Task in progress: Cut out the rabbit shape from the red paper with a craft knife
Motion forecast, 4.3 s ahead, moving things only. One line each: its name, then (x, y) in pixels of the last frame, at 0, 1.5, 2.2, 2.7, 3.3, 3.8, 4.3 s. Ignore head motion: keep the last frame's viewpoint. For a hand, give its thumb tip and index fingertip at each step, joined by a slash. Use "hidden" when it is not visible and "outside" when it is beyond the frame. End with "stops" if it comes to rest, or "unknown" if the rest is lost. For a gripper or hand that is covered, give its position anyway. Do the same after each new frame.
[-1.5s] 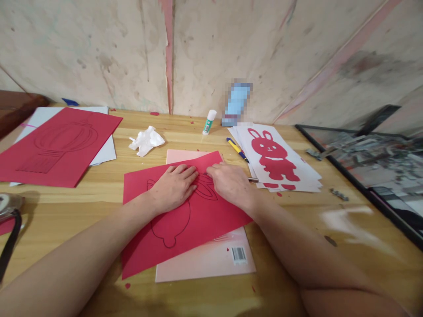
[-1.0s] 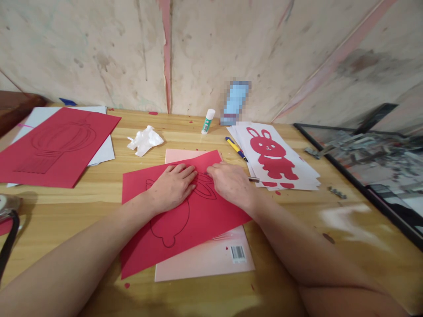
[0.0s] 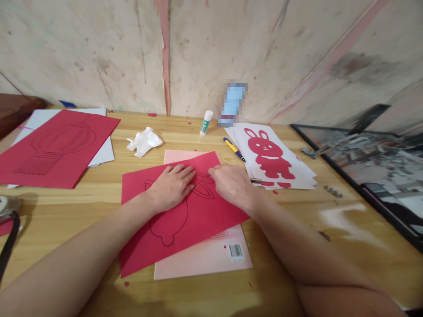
slim metal craft knife: (232, 178) (233, 184) (235, 185) (237, 187) (238, 188) stops
left hand: (193, 184)/(196, 173) (202, 185)/(205, 176) (202, 185)/(205, 175) (202, 184)/(205, 175) (202, 184)/(204, 176) (206, 189)/(209, 180) (207, 189)/(209, 181)
right hand: (218, 175)/(213, 180) (219, 179)/(214, 182) (222, 181)/(216, 184) stops

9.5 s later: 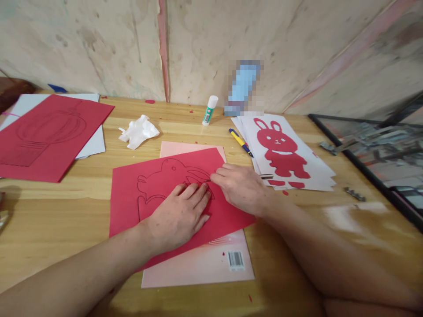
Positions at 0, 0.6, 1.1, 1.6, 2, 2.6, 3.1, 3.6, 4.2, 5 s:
slim metal craft knife: (239, 179) (240, 178) (242, 175) (242, 174) (243, 174) (244, 173) (246, 180) (234, 205) stops
right hand: (224, 181)/(217, 188) (224, 179)/(218, 186) (225, 178)/(221, 185) (226, 178)/(222, 185) (228, 177)/(224, 184) (230, 177)/(226, 184) (225, 176)/(224, 181) (215, 185)/(217, 190) (213, 185)/(215, 190) (213, 185)/(212, 190)

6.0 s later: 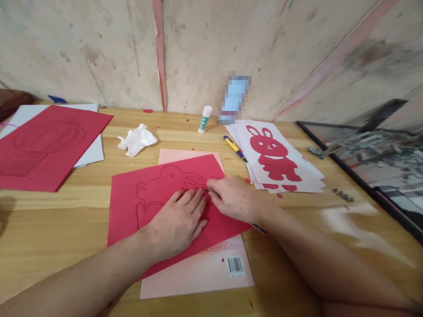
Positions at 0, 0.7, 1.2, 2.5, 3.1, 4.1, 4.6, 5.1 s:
slim metal craft knife: (236, 210) (236, 212) (238, 214) (241, 217) (242, 220) (245, 225) (246, 227) (247, 229)
right hand: (214, 193)/(212, 197) (214, 192)/(213, 198) (215, 194)/(213, 199) (217, 197)/(214, 201) (218, 198)/(214, 201) (219, 203)/(216, 205) (219, 202)/(216, 205) (220, 204)/(220, 209)

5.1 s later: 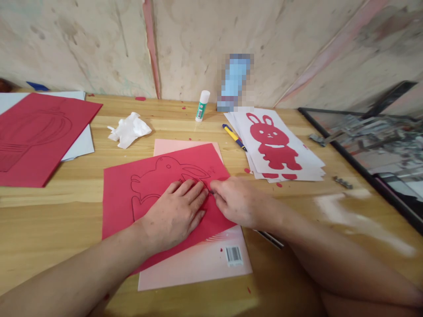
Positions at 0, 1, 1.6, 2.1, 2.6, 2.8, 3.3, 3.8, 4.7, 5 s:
slim metal craft knife: (245, 219) (249, 222) (248, 221) (244, 205) (229, 181) (229, 181) (236, 195) stops
left hand: (204, 209)/(208, 191) (204, 209)/(208, 191) (204, 210)/(207, 192) (204, 212)/(207, 191) (206, 240)/(203, 209) (211, 249)/(205, 212) (209, 248)/(208, 213) stops
right hand: (218, 195)/(218, 200) (219, 198)/(220, 204) (219, 198)/(219, 203) (218, 187)/(218, 192) (210, 179)/(204, 182) (208, 186)/(204, 188) (217, 195)/(212, 198) stops

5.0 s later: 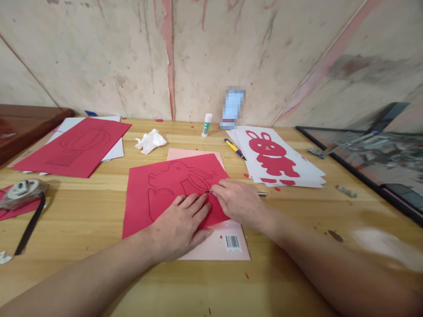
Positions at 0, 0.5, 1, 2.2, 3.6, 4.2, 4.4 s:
slim metal craft knife: (236, 193) (236, 193) (237, 193) (243, 190) (242, 184) stops
right hand: (219, 192)/(216, 196) (219, 192)/(216, 197) (222, 194)/(214, 197) (228, 192)/(219, 196) (228, 188)/(225, 196) stops

